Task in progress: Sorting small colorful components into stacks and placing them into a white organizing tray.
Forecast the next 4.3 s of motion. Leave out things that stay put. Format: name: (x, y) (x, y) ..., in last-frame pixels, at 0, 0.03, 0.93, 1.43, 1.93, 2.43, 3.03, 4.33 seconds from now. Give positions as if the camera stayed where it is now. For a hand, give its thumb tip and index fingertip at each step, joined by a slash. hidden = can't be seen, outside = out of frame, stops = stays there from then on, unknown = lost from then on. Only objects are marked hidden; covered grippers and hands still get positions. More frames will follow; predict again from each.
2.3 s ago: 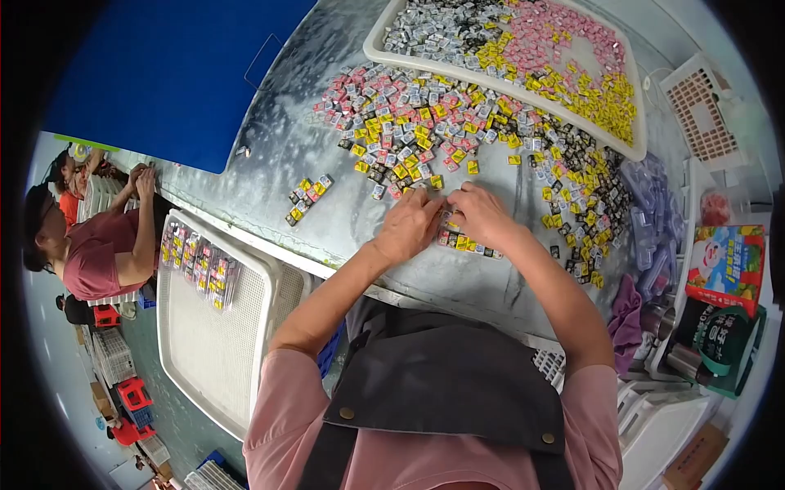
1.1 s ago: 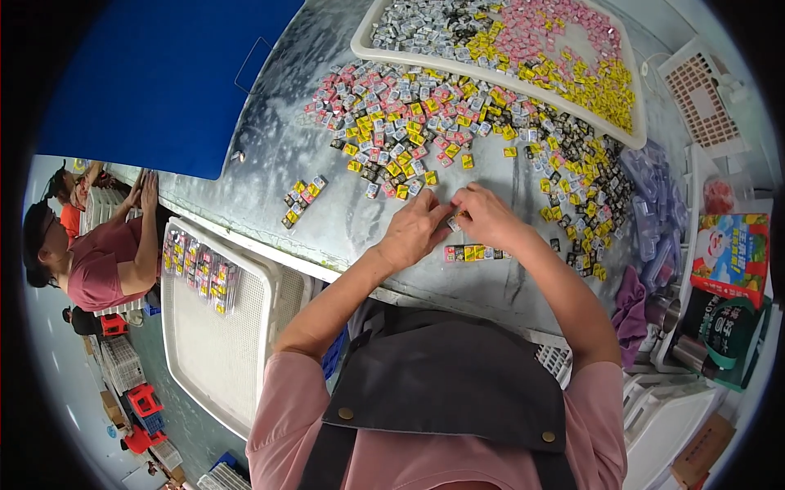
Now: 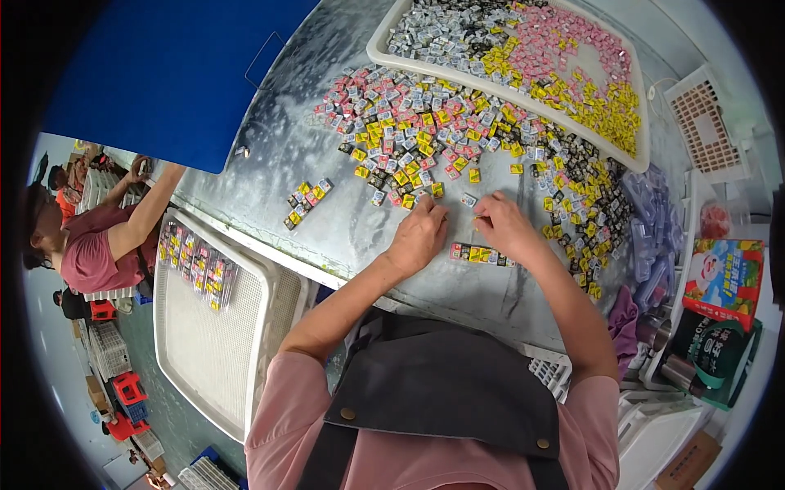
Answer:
clear blister pack of colorful pieces: (480, 252) (480, 252) (480, 252) (480, 252) (480, 252) (480, 252) (480, 252) (304, 200)
small bunch of colorful pieces: hidden hidden (453, 205) (457, 205) (485, 222) (486, 243) (479, 238) (301, 192)
left hand: (443, 226)/(445, 213) (443, 225)/(445, 213) (442, 219)/(445, 199) (444, 216)/(447, 196) (471, 230)/(476, 215) (474, 249)/(483, 237) (468, 269)/(478, 247) (285, 218)/(290, 221)
right hand: (480, 222)/(481, 214) (480, 221)/(482, 214) (467, 186)/(459, 172) (468, 212)/(462, 195) (490, 232)/(491, 217) (492, 252)/(492, 241) (470, 296)/(488, 247) (343, 176)/(345, 175)

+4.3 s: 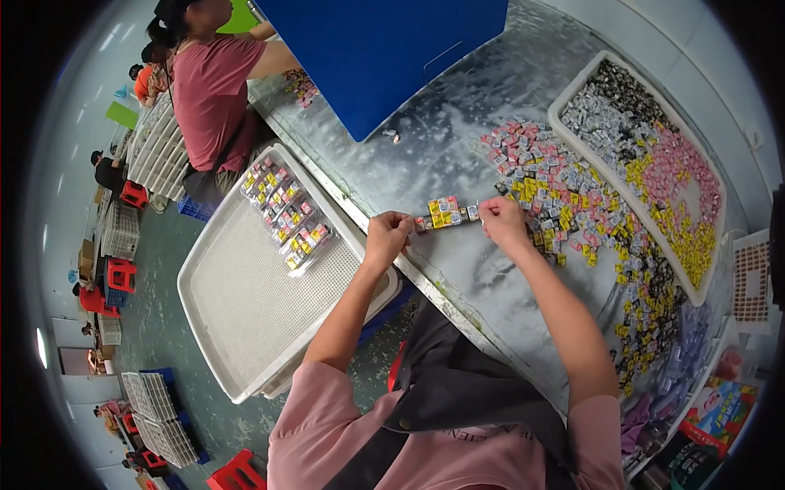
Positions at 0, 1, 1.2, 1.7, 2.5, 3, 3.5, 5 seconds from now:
clear plastic blister pack: hidden hidden hidden hidden (667, 360) (665, 372) (668, 368) (569, 342)
left hand: (411, 218)/(412, 223) (455, 234)/(454, 224) (484, 256)/(479, 245) (485, 279)/(481, 268) (497, 293)/(494, 284) (504, 296)/(502, 288) (497, 296)/(496, 288) (532, 259)/(531, 227)
right hand: (479, 208)/(480, 208) (660, 365)/(668, 362) (655, 370)/(661, 370) (658, 371)/(660, 370) (665, 366)/(666, 371) (633, 397)/(636, 403) (657, 380)/(657, 385) (568, 306)/(580, 284)

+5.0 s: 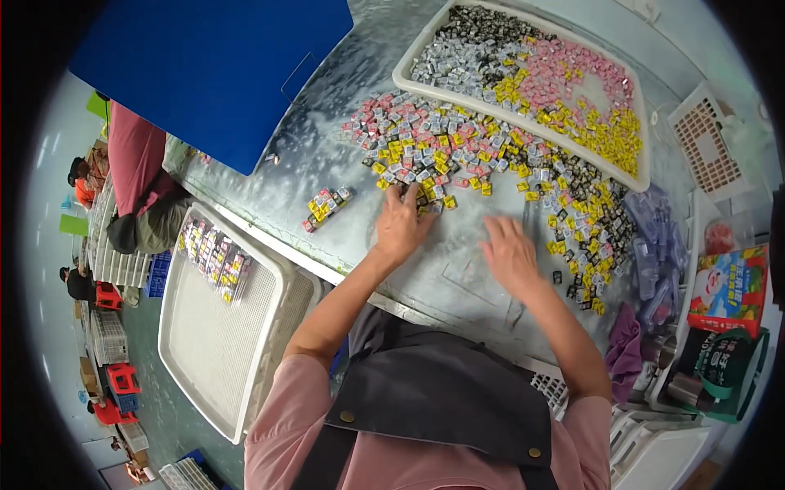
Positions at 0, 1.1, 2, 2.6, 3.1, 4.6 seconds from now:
left hand: (430, 215)/(415, 185) (467, 239)/(475, 223) (480, 244)/(482, 235) (475, 236)/(478, 218) (458, 231)/(461, 210) (462, 243)/(464, 223)
right hand: (484, 246)/(486, 219) (502, 247)/(509, 237) (501, 244)/(505, 229) (489, 239)/(494, 221) (492, 238)/(495, 217) (509, 245)/(516, 227)

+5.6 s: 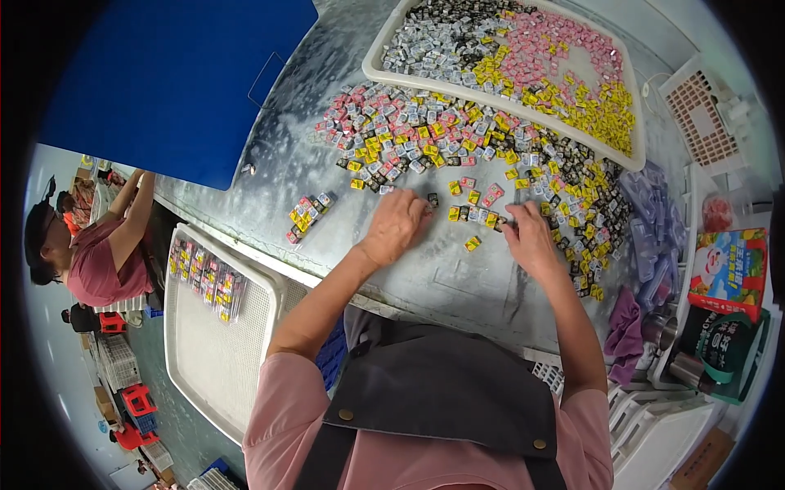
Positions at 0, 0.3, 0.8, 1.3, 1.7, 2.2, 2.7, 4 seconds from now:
row of colorful pieces: (478, 216) (478, 214) (478, 212) (477, 207) (471, 216) (473, 218) (468, 283) (460, 290)
left hand: (426, 215)/(422, 203) (443, 218)/(442, 204) (452, 220)/(457, 196) (459, 216)/(461, 200) (452, 228)/(459, 211) (458, 228)/(463, 210) (453, 288)/(462, 272) (436, 304)/(449, 278)
right hand: (507, 226)/(511, 210) (501, 231)/(505, 211) (502, 228)/(501, 211) (494, 220)/(492, 201) (486, 228)/(480, 206) (484, 228)/(478, 211) (476, 295)/(476, 278) (498, 304)/(514, 269)

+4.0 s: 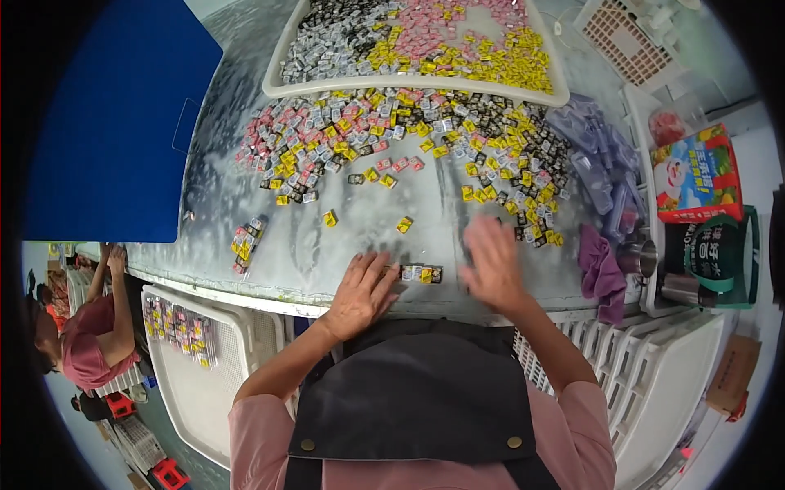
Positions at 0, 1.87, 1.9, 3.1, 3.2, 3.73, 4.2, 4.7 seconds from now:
left hand: (392, 295)/(395, 266) (404, 186)/(404, 159) (407, 189)/(406, 163) (407, 198)/(413, 179) (407, 198)/(411, 180) (414, 205)/(426, 182) (408, 198)/(412, 180) (417, 199)/(418, 183)
right hand: (454, 278)/(458, 238) (427, 189)/(427, 171) (426, 190)/(426, 173) (434, 189)/(427, 175) (437, 189)/(431, 175) (427, 223)/(422, 201) (468, 212)/(466, 195) (440, 189)/(437, 176)

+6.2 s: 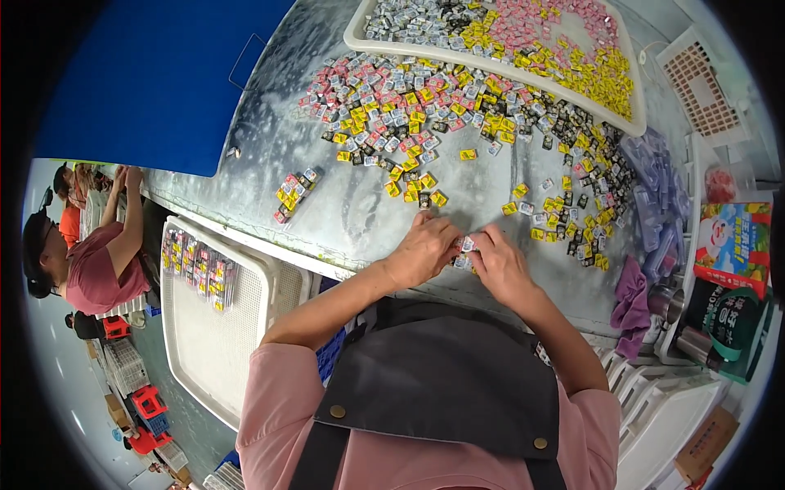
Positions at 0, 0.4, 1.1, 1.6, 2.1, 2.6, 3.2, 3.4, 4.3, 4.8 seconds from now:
clear plastic blister pack: (462, 261) (462, 261) (462, 261) (462, 261) (462, 261) (406, 231) (298, 193) (306, 189) (294, 194) (294, 194)
row of colorful pieces: (462, 262) (462, 262) (462, 262) (462, 262) (462, 262) (410, 236) (303, 194) (310, 191) (298, 197) (298, 197)
bunch of pink and white pieces: (467, 244) (464, 246) (463, 248) (462, 243) (462, 243) (407, 218) (289, 186) (298, 182) (287, 188) (287, 188)
left hand: (457, 252)/(459, 241) (454, 252)/(461, 238) (446, 260)/(460, 243) (449, 275)/(460, 246) (416, 246)/(414, 233) (375, 235)/(376, 235) (282, 219)/(286, 221) (285, 216)/(289, 217) (324, 223)/(327, 217) (355, 233)/(356, 228)
right hand: (472, 256)/(475, 244) (471, 255)/(470, 241) (473, 267)/(472, 248) (463, 284)/(469, 247) (508, 274)/(508, 268) (462, 225)/(465, 232) (333, 161)/(340, 162) (341, 161)/(348, 168) (634, 223)/(639, 216) (636, 216)/(642, 215)

